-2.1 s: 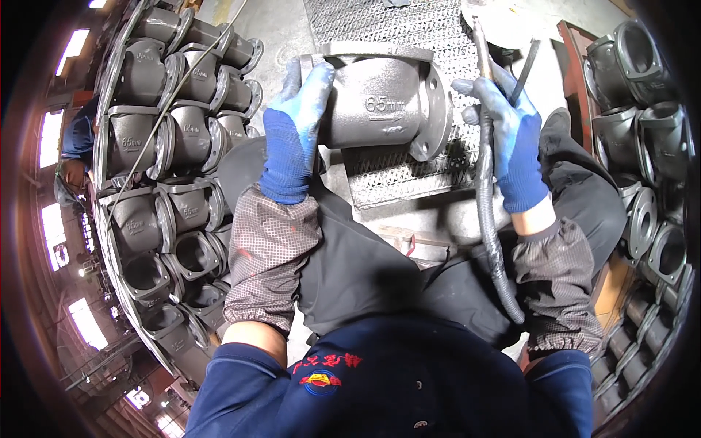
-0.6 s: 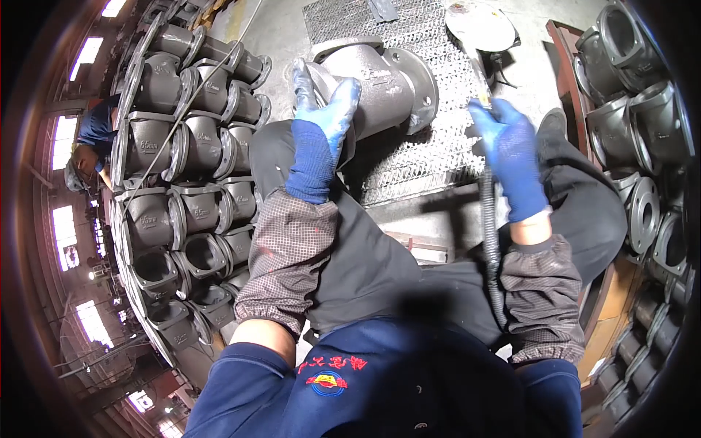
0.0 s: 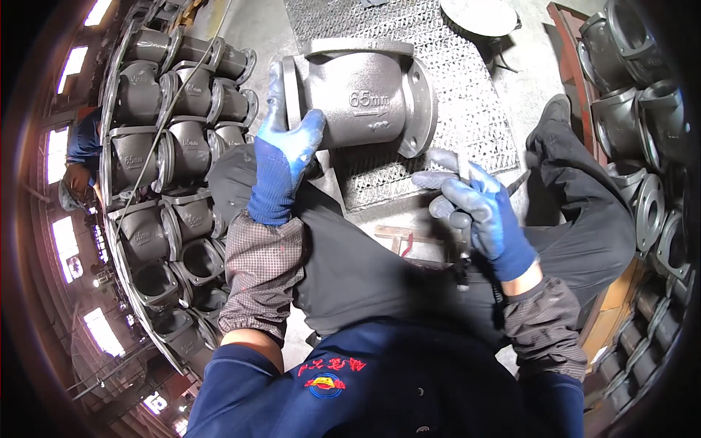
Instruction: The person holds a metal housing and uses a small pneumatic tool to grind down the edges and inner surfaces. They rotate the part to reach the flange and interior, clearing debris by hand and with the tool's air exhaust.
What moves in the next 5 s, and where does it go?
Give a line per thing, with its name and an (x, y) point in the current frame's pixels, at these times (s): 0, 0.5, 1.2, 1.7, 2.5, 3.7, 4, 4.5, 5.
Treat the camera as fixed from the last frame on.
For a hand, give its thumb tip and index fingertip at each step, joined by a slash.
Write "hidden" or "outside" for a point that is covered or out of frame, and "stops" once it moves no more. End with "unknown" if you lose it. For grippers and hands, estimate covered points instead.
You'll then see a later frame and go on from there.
grey cast metal valve housing: (359, 97) (356, 100) (352, 102) (352, 104) (350, 103) (345, 105) (342, 104) (369, 146) (383, 137)
long flat metal scraper: (463, 214) (416, 187) (409, 141) (396, 109) (388, 108) (471, 77) (425, 103) (459, 200) (478, 189)
left hand: (317, 112)/(276, 68) (315, 127)/(280, 94) (317, 136)/(282, 106) (318, 140)/(279, 106) (319, 141)/(280, 108) (313, 139)/(277, 106) (302, 138)/(301, 123) (295, 150)/(290, 118) (286, 100)/(311, 89)
right hand: (454, 181)/(436, 160) (408, 210)/(384, 182) (407, 143)/(404, 110) (403, 139)/(400, 104) (397, 144)/(392, 106) (466, 68)/(458, 56) (418, 95)/(411, 88) (448, 123)/(432, 120) (456, 115)/(453, 96)

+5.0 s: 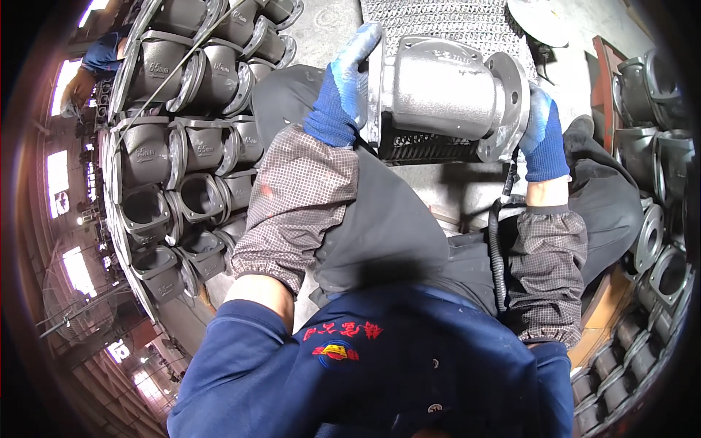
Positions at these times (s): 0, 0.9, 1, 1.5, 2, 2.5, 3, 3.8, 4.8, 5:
grey cast metal valve housing: (444, 95) (455, 71) (454, 70) (431, 74) (432, 76) (436, 79) (437, 86) (414, 70) (439, 67) (427, 70)
long flat metal scraper: (514, 170) (511, 152) (510, 149) (505, 62) (508, 65) (509, 69) (512, 144) (483, 69) (542, 111) (525, 137)
left hand: (368, 29)/(389, 30) (400, 35)/(404, 9) (397, 32)/(397, 2) (366, 51)/(374, 48) (354, 56)/(376, 54) (359, 44)/(381, 47) (381, 38)/(377, 12) (337, 31)/(347, 31) (373, 15)/(382, 24) (359, 28)/(373, 32)
right hand: (509, 98)/(508, 81) (518, 78)/(507, 69) (524, 76)/(509, 69) (501, 63)/(492, 53) (500, 72)/(498, 63) (515, 62)/(501, 59) (487, 64)/(488, 48) (480, 37)/(473, 34) (545, 95)/(534, 79) (527, 144)/(518, 119)

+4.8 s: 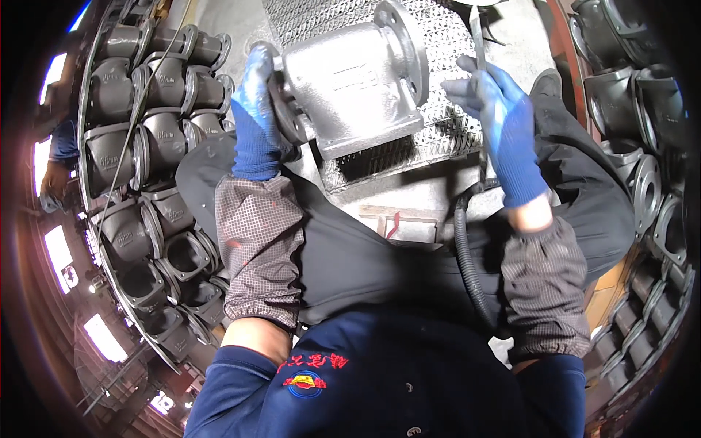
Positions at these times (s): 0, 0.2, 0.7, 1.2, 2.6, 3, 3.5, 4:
grey cast metal valve housing: (350, 82) (343, 86) (353, 88) (354, 87) (382, 89) (386, 90) (394, 90) (399, 83)
long flat metal scraper: (482, 93) (463, 134) (472, 164) (438, 117) (487, 109) (466, 104) (471, 124) (553, 137)
left hand: (259, 57)/(279, 58) (256, 73)/(277, 66) (264, 75)/(279, 66) (268, 69)/(292, 65) (315, 55)/(327, 58) (329, 65)/(326, 46) (334, 68)/(332, 38) (351, 65)/(313, 38)
right hand: (479, 75)/(465, 57) (465, 144)/(452, 114) (439, 124)/(430, 135) (437, 124)/(439, 116) (496, 137)/(495, 104) (475, 119)/(475, 107) (480, 135)/(482, 132) (551, 87)/(527, 84)

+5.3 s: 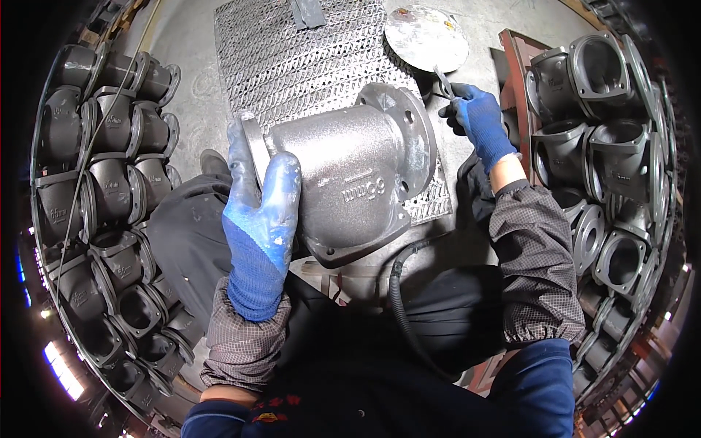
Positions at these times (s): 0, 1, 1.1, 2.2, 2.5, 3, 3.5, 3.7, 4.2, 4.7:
long flat metal scraper: (451, 96) (406, 315) (405, 314) (447, 264) (443, 265) (425, 264) (441, 264) (440, 275) (424, 265) (418, 269)
left hand: (292, 168)/(246, 130) (271, 156)/(271, 126) (271, 156)/(270, 128) (266, 157)/(268, 139) (269, 157)/(272, 139) (272, 159)/(274, 134) (270, 165)/(268, 128) stops
right hand: (454, 98)/(448, 88) (404, 315)/(404, 278) (395, 320)/(394, 287) (435, 244)/(431, 216) (421, 237)/(420, 209) (425, 243)/(405, 215) (433, 243)/(415, 219) (428, 252)/(411, 227) (421, 244)/(405, 219) (413, 249)/(404, 230)

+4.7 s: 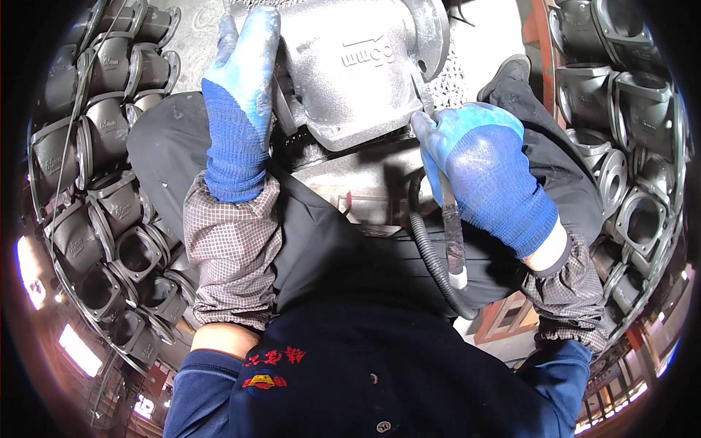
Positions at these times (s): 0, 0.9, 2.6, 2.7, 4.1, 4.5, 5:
long flat metal scraper: (442, 170) (485, 165) (483, 162) (483, 162) (497, 148) (499, 154) (544, 145)
right hand: (436, 146)/(426, 122) (459, 126)/(455, 96) (450, 125)/(448, 93) (450, 126)/(447, 94) (461, 107)/(456, 80) (465, 115)/(454, 87) (535, 129)/(513, 95)

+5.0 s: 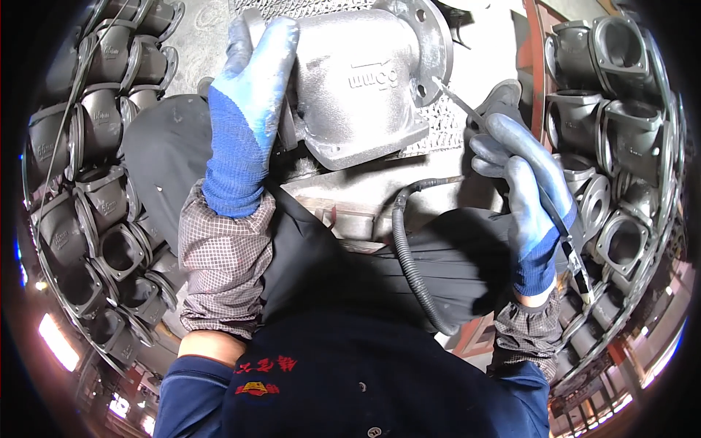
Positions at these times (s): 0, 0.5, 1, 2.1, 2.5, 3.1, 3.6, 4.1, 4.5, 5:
grey cast metal valve housing: (353, 82) (365, 82) (367, 81) (368, 81) (363, 82) stops
long flat metal scraper: (530, 175) (493, 175) (515, 184) (487, 203) (458, 200) (435, 201) (482, 188) (454, 200) (459, 199) (470, 197)
left hand: (283, 60)/(293, 24) (303, 55)/(308, 22) (305, 58)/(319, 19) (292, 63)/(309, 17) (287, 63)/(303, 15) (286, 64)/(299, 18) unknown
right hand: (523, 160)/(505, 126) (491, 175)/(474, 137) (492, 162)/(490, 132) (466, 169)/(461, 134) (446, 173)/(431, 133) (434, 176)/(424, 148) (451, 145)/(441, 118) (443, 164)/(431, 131) (440, 155)/(434, 126) (444, 165)/(441, 120)

